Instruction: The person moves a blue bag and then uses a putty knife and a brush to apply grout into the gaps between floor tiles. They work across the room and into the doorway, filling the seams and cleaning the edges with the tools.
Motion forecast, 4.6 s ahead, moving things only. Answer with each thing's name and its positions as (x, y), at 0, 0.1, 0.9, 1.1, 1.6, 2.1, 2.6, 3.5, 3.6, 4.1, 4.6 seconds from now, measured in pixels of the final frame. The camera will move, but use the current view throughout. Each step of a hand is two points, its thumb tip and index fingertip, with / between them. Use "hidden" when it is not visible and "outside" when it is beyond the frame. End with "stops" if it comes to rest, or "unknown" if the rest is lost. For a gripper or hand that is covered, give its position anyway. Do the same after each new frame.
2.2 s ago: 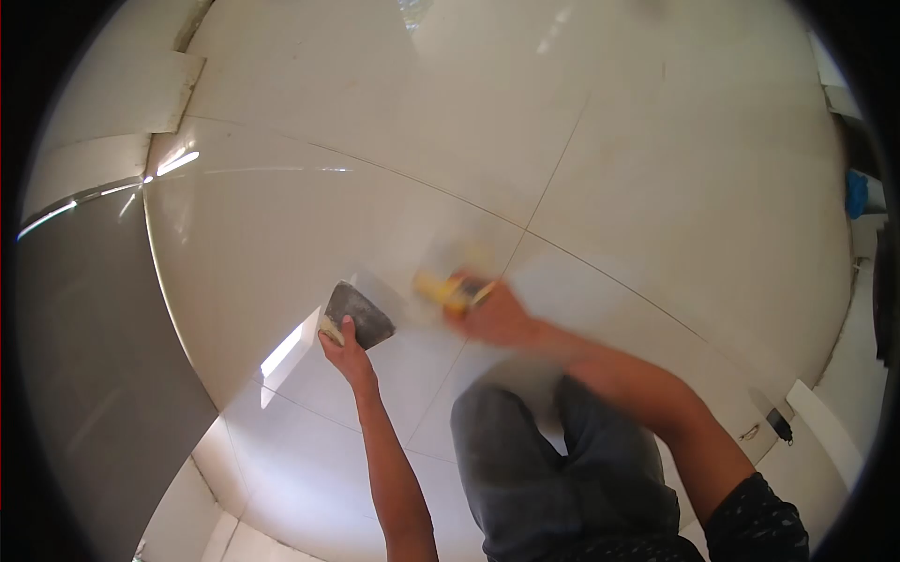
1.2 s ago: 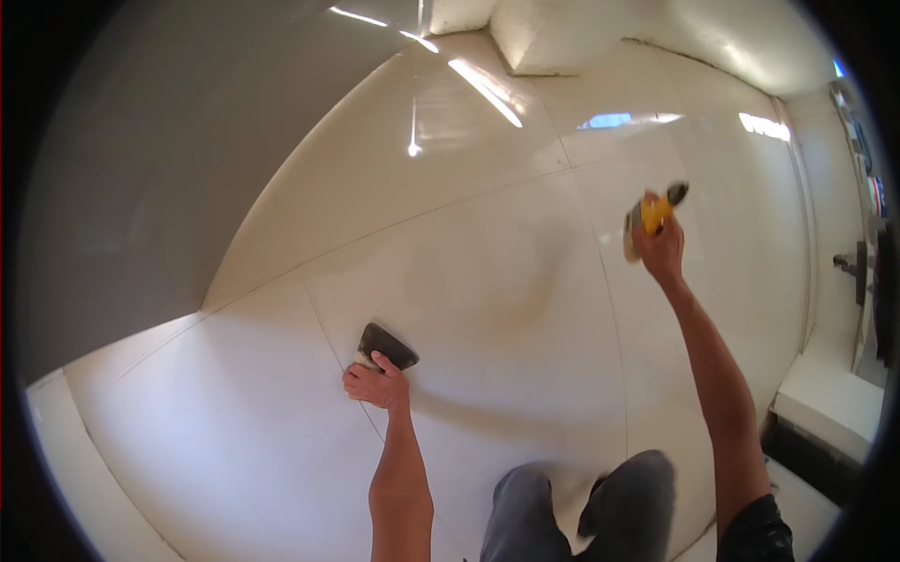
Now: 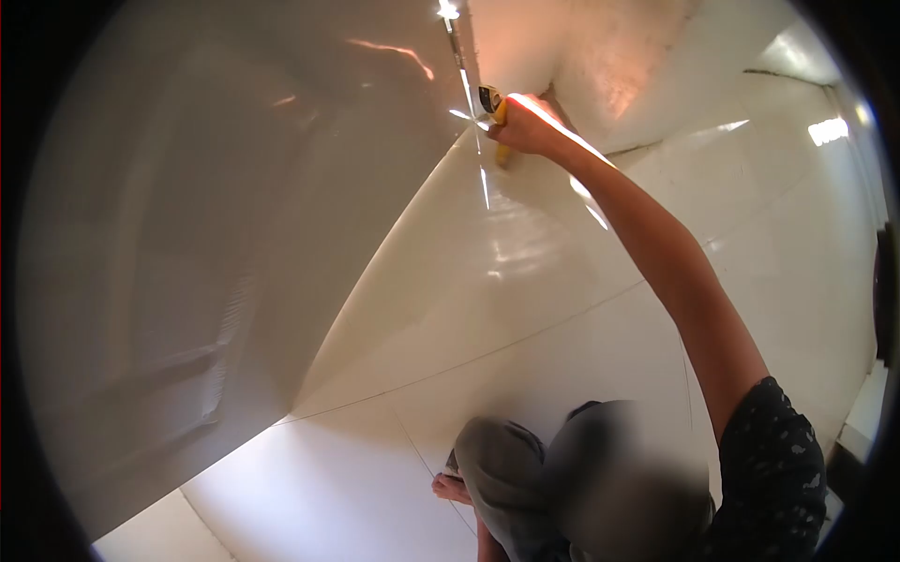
yellow-handled paint brush: (498, 124) (480, 145) (717, 314) (724, 313) (739, 307) (577, 338) (583, 370) (767, 325) (749, 319) (746, 331) (749, 332)
wide metal putty knife: (451, 464) (449, 466) (487, 238) (554, 274) (600, 313) (481, 438) (491, 410) (572, 338) (622, 349) (531, 361) (623, 361)
left hand: (462, 466)/(448, 473) (454, 468)/(446, 474) (510, 242)/(480, 229) (566, 275)/(543, 253) (616, 312)/(595, 292) (487, 432)/(455, 423) (496, 401)/(471, 396) (586, 330)/(568, 325) (632, 344)/(616, 328) (548, 348)/(525, 345) (633, 359)/(611, 358)
right hand: (494, 128)/(500, 123) (475, 141)/(479, 135) (718, 315)/(717, 316) (723, 311)/(721, 312) (733, 313)/(738, 304) (573, 355)/(579, 357) (577, 393)/(581, 381) (759, 325)/(768, 305) (741, 321)/(748, 296) (744, 333)/(748, 308) (753, 337)/(748, 310)

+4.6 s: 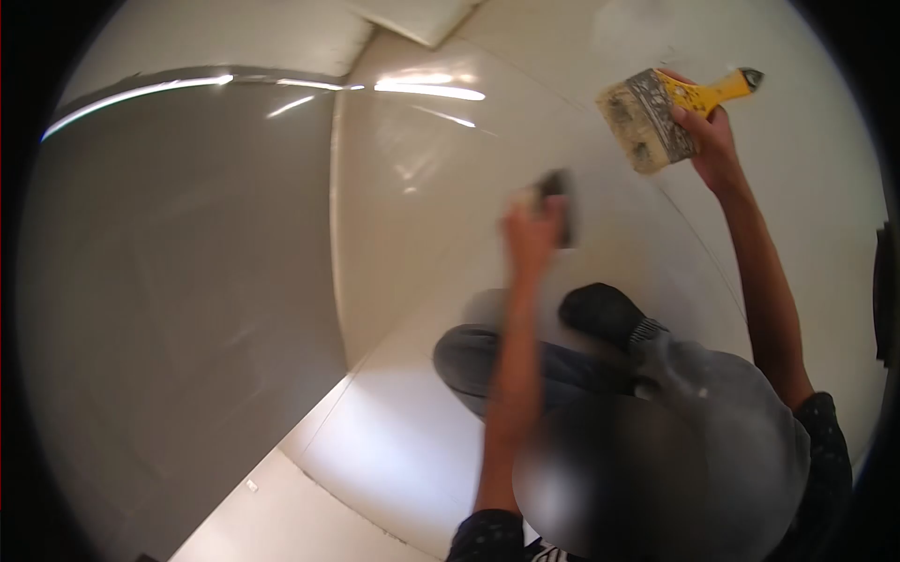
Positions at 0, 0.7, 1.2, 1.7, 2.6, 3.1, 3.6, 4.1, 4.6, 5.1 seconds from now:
yellow-handled paint brush: (674, 105) (671, 121) (669, 126) (666, 128) (668, 126) (447, 223) (605, 50) (529, 200) (636, 106) (661, 87)
wide metal putty knife: (551, 207) (587, 192) (437, 203) (486, 177) (496, 171) (339, 336) (407, 310) (387, 221) (494, 142) (545, 173)
left hand: (558, 200)/(539, 209) (596, 200)/(566, 186) (445, 197)/(426, 193) (494, 173)/(480, 163) (508, 163)/(498, 145) (335, 326)/(331, 334) (395, 303)/(389, 303) (385, 211)/(375, 215) (507, 131)/(489, 124) (544, 162)/(531, 167)
right hand: (675, 108)/(660, 81) (672, 119)/(662, 108) (667, 122)/(657, 109) (666, 126)/(654, 106) (664, 126)/(651, 104) (439, 252)/(433, 213) (597, 63)/(589, 31) (533, 224)/(515, 188) (623, 118)/(616, 82) (637, 99)/(644, 89)

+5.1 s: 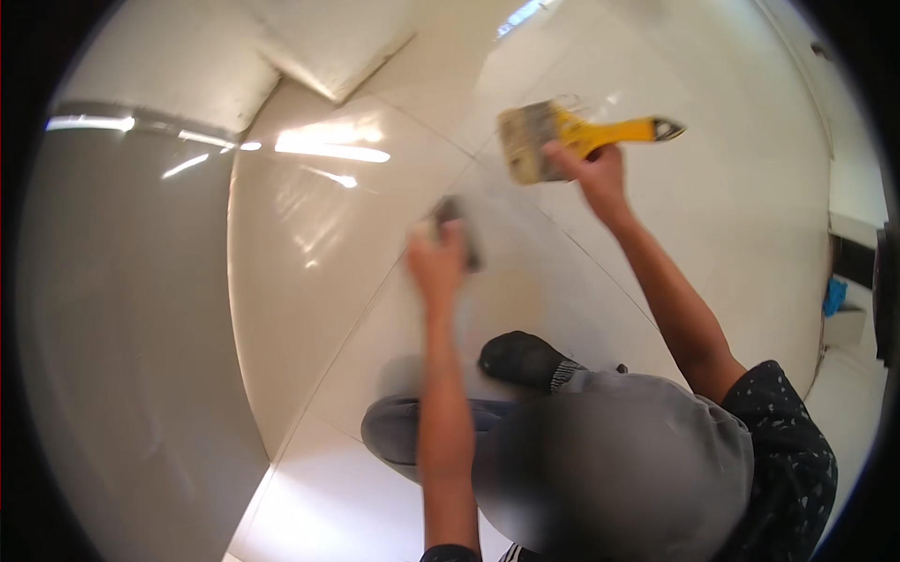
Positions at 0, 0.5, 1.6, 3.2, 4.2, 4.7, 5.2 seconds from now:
yellow-handled paint brush: (574, 138) (611, 110) (408, 310) (378, 357) stops
wide metal putty knife: (454, 233) (374, 369) (473, 198) (595, 223) (611, 203) (613, 209) (610, 214)
left hand: (454, 223)/(439, 228) (366, 370)/(355, 377) (447, 337)/(422, 307) unknown
right hand: (551, 153)/(556, 141) (599, 120)/(600, 120) (475, 221)/(480, 207) (608, 242)/(610, 237) (624, 216)/(628, 216) (629, 225)/(631, 223) (630, 218)/(632, 216)

